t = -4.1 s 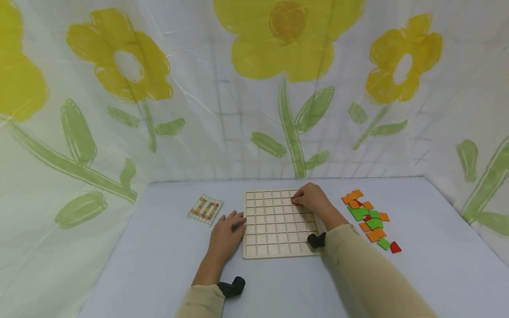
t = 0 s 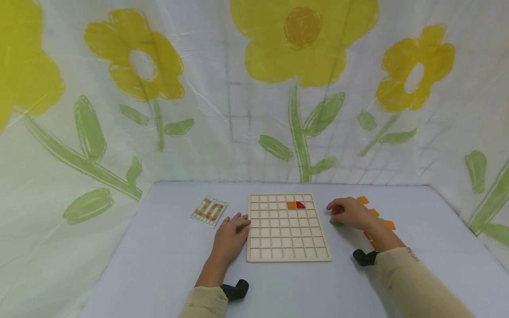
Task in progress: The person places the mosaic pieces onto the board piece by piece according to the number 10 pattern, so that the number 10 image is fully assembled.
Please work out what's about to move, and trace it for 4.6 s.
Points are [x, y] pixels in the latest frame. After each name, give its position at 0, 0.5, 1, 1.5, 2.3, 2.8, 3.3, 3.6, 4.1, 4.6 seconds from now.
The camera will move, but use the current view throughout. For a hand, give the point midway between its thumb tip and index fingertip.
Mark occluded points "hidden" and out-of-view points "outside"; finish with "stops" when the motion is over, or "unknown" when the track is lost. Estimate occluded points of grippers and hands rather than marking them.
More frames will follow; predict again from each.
green square tile: [336, 222] [331, 220] [324, 213] [303, 211] stops
orange square tile: [351, 206] [351, 206] [351, 206] [351, 206] [349, 205] [349, 206] [348, 207] [329, 203] [304, 219] [304, 220]
right hand: [326, 217] [328, 222] [320, 216] [298, 214] [341, 208] [346, 207] [342, 210] [324, 205] [298, 220] [299, 220]

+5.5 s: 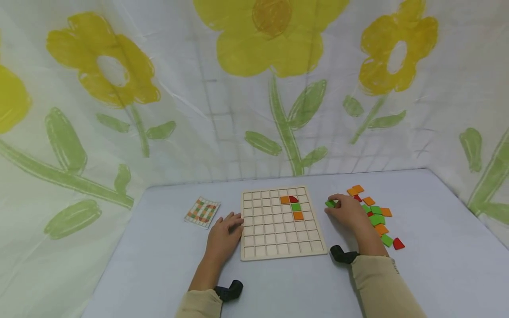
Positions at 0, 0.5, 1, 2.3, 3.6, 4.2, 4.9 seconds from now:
green square tile: [331, 204] [329, 204] [320, 207] [301, 225] stops
orange square tile: [352, 192] [352, 192] [352, 192] hidden [332, 199] stops
orange square tile: [358, 189] [358, 189] [358, 189] [358, 189] [339, 196] stops
red quarter-circle tile: [357, 198] [357, 198] [357, 198] hidden hidden [340, 205] [337, 206]
right hand: [324, 205] [325, 207] [316, 208] [327, 200] [332, 200] [342, 202] [359, 209]

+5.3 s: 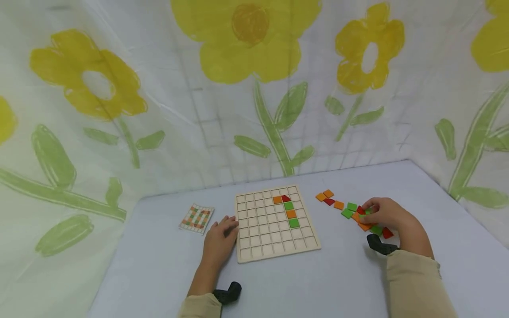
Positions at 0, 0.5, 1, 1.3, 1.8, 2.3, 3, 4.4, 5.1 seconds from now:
red quarter-circle tile: [387, 233] [387, 233] [387, 233] [387, 233] [387, 233] [387, 233] [387, 233] [360, 229] [342, 223]
green square tile: [352, 207] [344, 202] [343, 201] stops
red quarter-circle tile: [360, 210] [350, 205] [350, 205] [350, 205] [350, 205] [350, 205] [350, 205] [350, 204] hidden
green square tile: [368, 212] [358, 207] [359, 208] [359, 207] [359, 207] [359, 207] [359, 207] hidden hidden
orange square tile: hidden [354, 228] [354, 228] [354, 228] [354, 228] [354, 228] [354, 228] [349, 225] [329, 224]
green square tile: [376, 230] [376, 230] [376, 230] [376, 230] [376, 230] [376, 230] [376, 230] [356, 219] hidden
right hand: [357, 216] [349, 213] [359, 216] [364, 220] [358, 221] [360, 225] [358, 222] [349, 222] [338, 226]

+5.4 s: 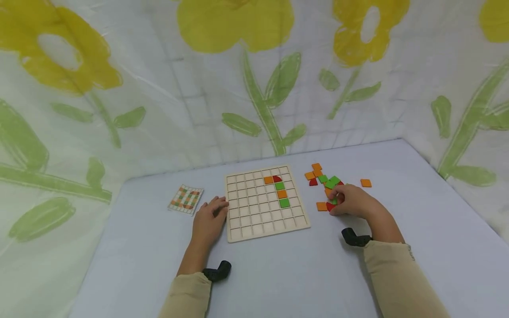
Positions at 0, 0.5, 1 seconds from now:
red quarter-circle tile: [331, 207] [325, 205] [302, 189]
right hand: [326, 208] [323, 207] [303, 194]

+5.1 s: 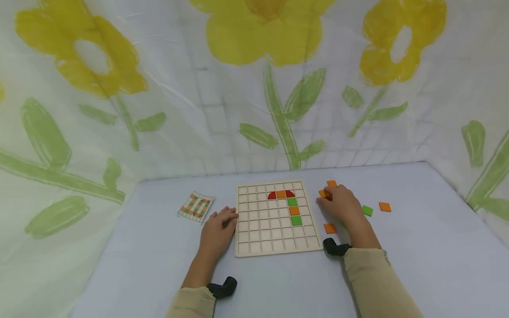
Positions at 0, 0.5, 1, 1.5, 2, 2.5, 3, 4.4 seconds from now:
orange square tile: [324, 193] [320, 196] [319, 195] [274, 212] stops
red quarter-circle tile: [327, 202] [327, 202] [327, 202] [327, 202] [327, 202] [327, 202] [319, 209] [316, 205]
orange square tile: [332, 191] [332, 191] [332, 191] [332, 191] [332, 191] [329, 191] [321, 190] [322, 187]
green square tile: [338, 198] [338, 198] [338, 198] [338, 198] [338, 198] [330, 200] [321, 202] [320, 195]
right hand: [318, 195] [317, 197] [313, 196] [270, 212] [291, 198] [326, 197] [318, 200] [319, 197]

